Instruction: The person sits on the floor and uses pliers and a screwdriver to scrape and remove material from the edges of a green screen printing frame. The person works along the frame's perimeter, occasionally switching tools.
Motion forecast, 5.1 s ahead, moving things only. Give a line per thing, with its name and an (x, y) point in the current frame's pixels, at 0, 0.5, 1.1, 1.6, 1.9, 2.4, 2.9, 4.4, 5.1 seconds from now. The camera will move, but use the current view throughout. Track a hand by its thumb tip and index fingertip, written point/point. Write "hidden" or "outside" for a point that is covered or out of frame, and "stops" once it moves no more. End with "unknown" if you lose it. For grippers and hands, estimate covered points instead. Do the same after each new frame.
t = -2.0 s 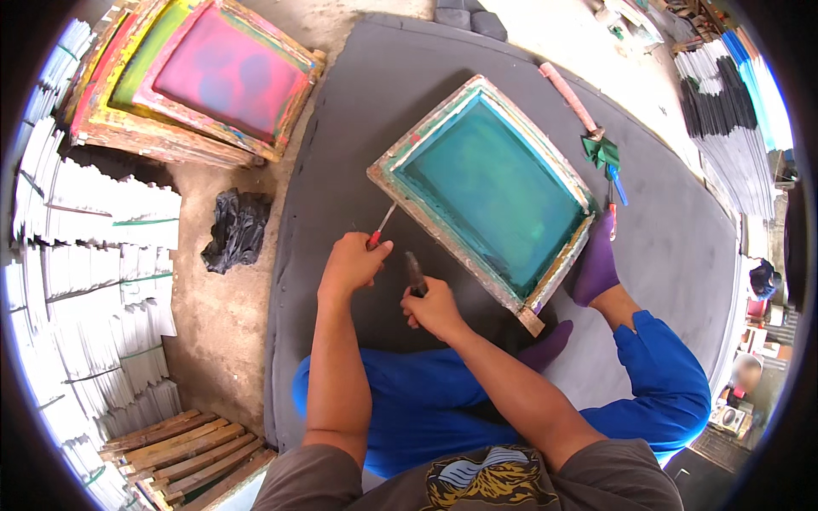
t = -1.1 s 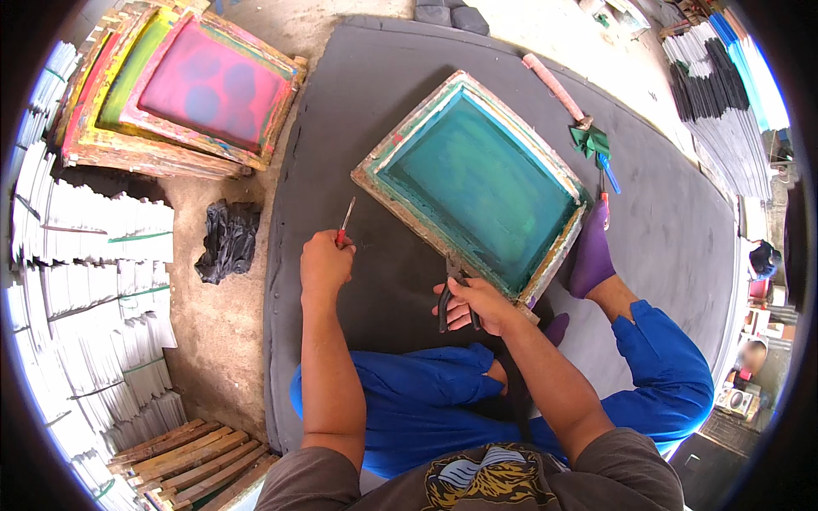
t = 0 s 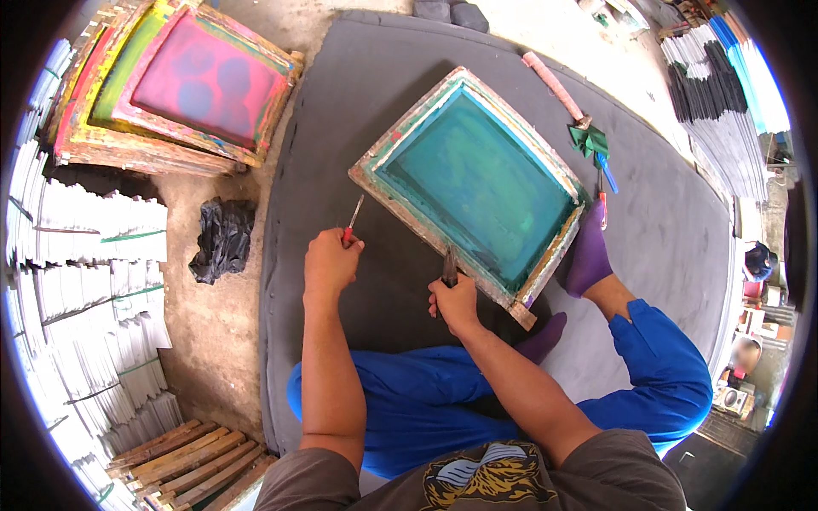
black pliers: (450, 272) (378, 279) (463, 287) (465, 287) (464, 283) (445, 277) (381, 286) (447, 269) (364, 283)
right hand: (431, 283)/(435, 286) (365, 292)/(369, 301) (455, 280)/(447, 294) (459, 278)/(449, 294) (449, 294)/(453, 296) (427, 297)/(430, 296) (372, 284)/(368, 297) (428, 270)/(430, 276) (351, 286)/(352, 301)

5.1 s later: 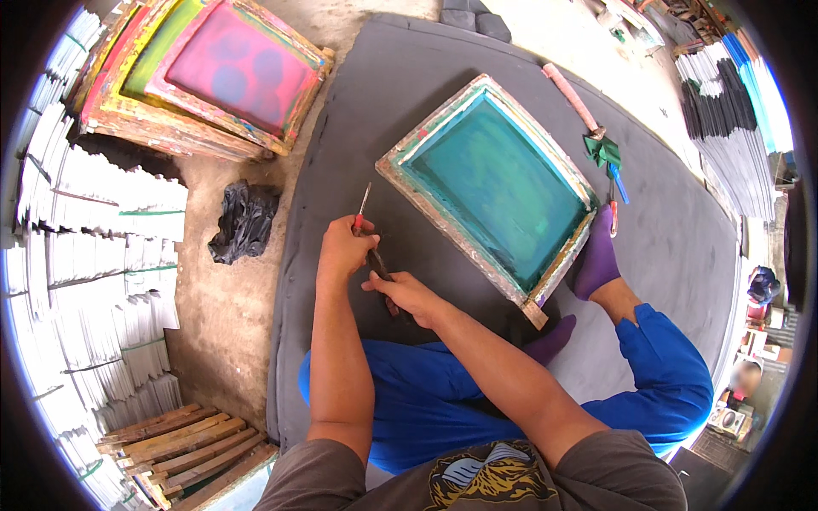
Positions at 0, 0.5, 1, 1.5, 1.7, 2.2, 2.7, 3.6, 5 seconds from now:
red-handled screwdriver: (360, 216) (350, 213) (364, 213) (368, 212) (369, 213) (370, 212) (373, 215) (359, 219) (390, 217)
black pliers: (382, 273) (434, 283) (488, 283) (493, 282) (495, 281) (494, 281) (480, 279) (418, 280) (482, 285)
left hand: (374, 237)/(369, 230) (372, 224)/(356, 226) (385, 222)/(369, 229) (388, 221)/(372, 230) (389, 221)/(373, 230) (393, 222)/(375, 231) (393, 221)/(376, 232) (380, 234)/(359, 244) (409, 223)/(383, 243)
right hand: (370, 276)/(369, 291) (426, 279)/(418, 294) (483, 279)/(476, 297) (489, 276)/(482, 296) (490, 275)/(484, 294) (488, 277)/(483, 294) (467, 286)/(470, 293) (409, 279)/(405, 293) (470, 294)/(473, 302)

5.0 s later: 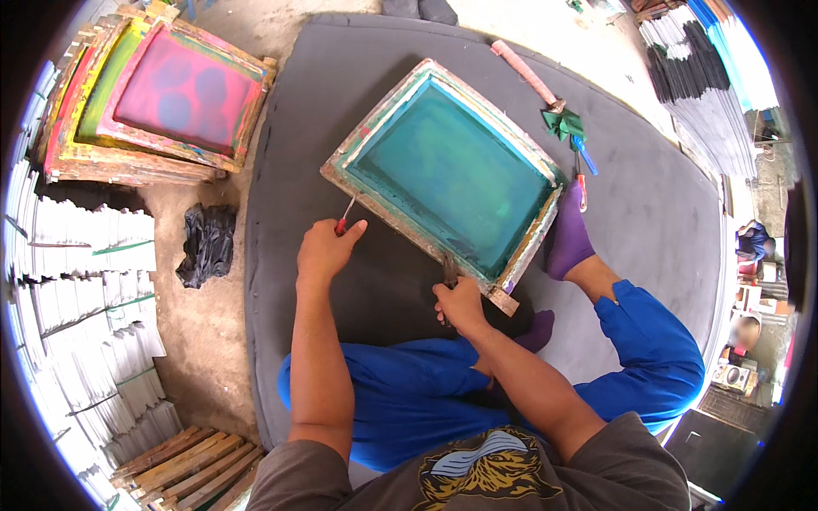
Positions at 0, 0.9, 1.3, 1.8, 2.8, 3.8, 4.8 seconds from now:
red-handled screwdriver: (344, 220) (324, 229) (343, 226) (370, 237) (331, 238) (385, 276) (402, 272)
black pliers: (450, 276) (386, 287) (460, 289) (461, 285) (360, 284) (460, 288) (454, 280)
left hand: (364, 223)/(341, 247) (339, 240)/(323, 249) (362, 234)/(340, 250) (388, 244)/(361, 259) (346, 253)/(336, 262) (405, 284)/(382, 305) (418, 276)/(396, 298)
right hand: (439, 286)/(443, 294) (375, 285)/(375, 300) (451, 279)/(441, 295) (449, 282)/(448, 297) (347, 293)/(358, 303) (452, 272)/(441, 289) (440, 285)/(441, 293)

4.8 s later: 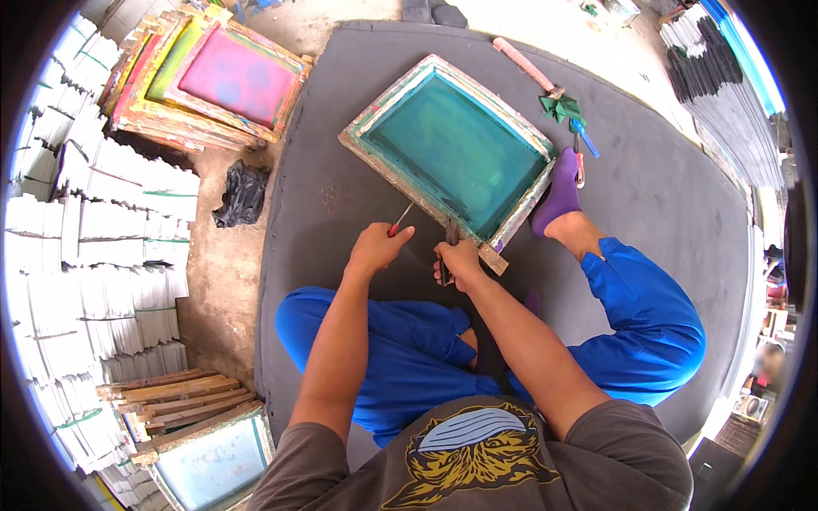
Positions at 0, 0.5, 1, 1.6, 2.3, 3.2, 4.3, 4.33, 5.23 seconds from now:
red-handled screwdriver: (397, 225) (382, 213) (337, 208) (413, 229) (418, 225) (332, 205) (389, 207) (390, 208) (326, 200)
black pliers: (450, 244) (400, 242) (419, 245) (464, 260) (455, 251) (414, 249) (456, 256) (456, 257) (389, 242)
left hand: (412, 229)/(392, 249) (390, 214)/(390, 231) (350, 208)/(345, 217) (423, 234)/(412, 250) (428, 229)/(416, 246) (357, 200)/(350, 205) (405, 209)/(399, 217) (405, 209)/(400, 217) (348, 192)/(347, 202)
right hand: (436, 247)/(437, 255) (392, 253)/(396, 261) (408, 240)/(406, 257) (456, 245)/(450, 263) (441, 256)/(443, 265) (406, 244)/(406, 262) (440, 269)/(444, 267) (440, 267)/(444, 267) (378, 239)/(380, 257)

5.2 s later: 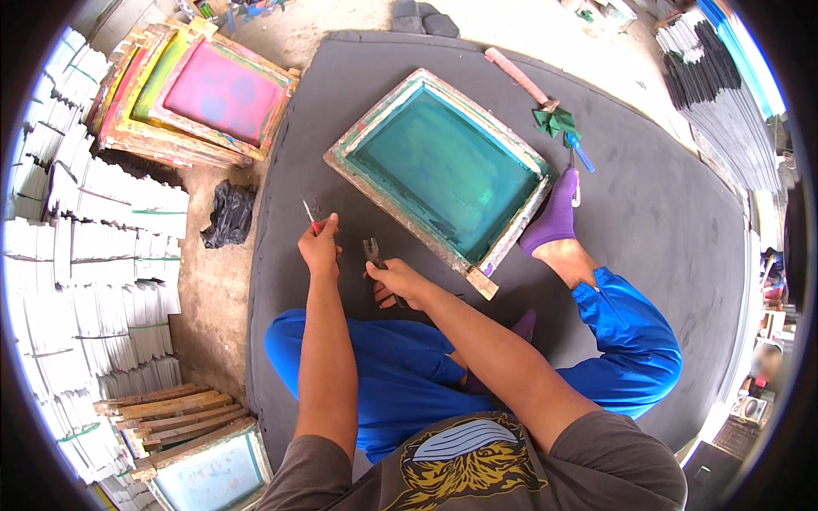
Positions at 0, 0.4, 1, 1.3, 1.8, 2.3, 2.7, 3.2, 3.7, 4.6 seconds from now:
red-handled screwdriver: (313, 222) (352, 223) (411, 254) (415, 252) (416, 244) (418, 247) (407, 242) (305, 226) (363, 220) (383, 226)
black pliers: (377, 264) (451, 289) (457, 288) (449, 283) (447, 274) (450, 273) (426, 275) (350, 257) (448, 294) (466, 296)
left hand: (335, 214)/(335, 223) (368, 224)/(368, 234) (420, 261)/(407, 274) (423, 260)/(414, 265) (424, 254)/(420, 258) (429, 254)/(423, 259) (420, 248)/(418, 260) (322, 217)/(325, 226) (377, 218)/(376, 231) (399, 227)/(393, 240)
right hand: (366, 263)/(368, 280) (442, 276)/(438, 292) (444, 282)/(445, 297) (434, 290)/(437, 293) (434, 287)/(437, 289) (436, 276)/(439, 288) (417, 282)/(428, 289) (340, 264)/(349, 275) (437, 280)/(434, 294) (449, 294)/(455, 304)

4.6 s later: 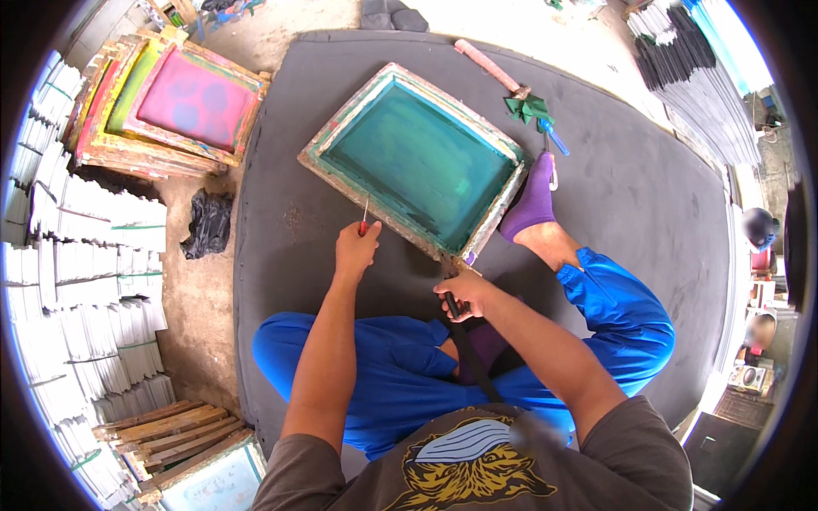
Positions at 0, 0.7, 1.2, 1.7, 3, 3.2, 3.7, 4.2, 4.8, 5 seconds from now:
red-handled screwdriver: (363, 222) (391, 240) (341, 223) (292, 218) (393, 232) (408, 237) stops
black pliers: (451, 287) (413, 276) (428, 288) (456, 287) (439, 277) (441, 274) (438, 285) (443, 287) (441, 270) (442, 270)
left hand: (379, 222)/(374, 236) (406, 243)/(401, 256) (360, 229)/(350, 240) (309, 216)/(304, 226) (406, 237)/(402, 248) (421, 244)/(415, 256) (424, 241)/(415, 250) stops
right hand: (434, 286)/(441, 296) (403, 292)/(412, 299) (417, 279)/(417, 296) (444, 277)/(442, 296) (424, 284)/(425, 289) (424, 282)/(430, 287) (427, 279)/(427, 286) (432, 279)/(431, 286) (425, 274)/(428, 276) (425, 274)/(428, 275)

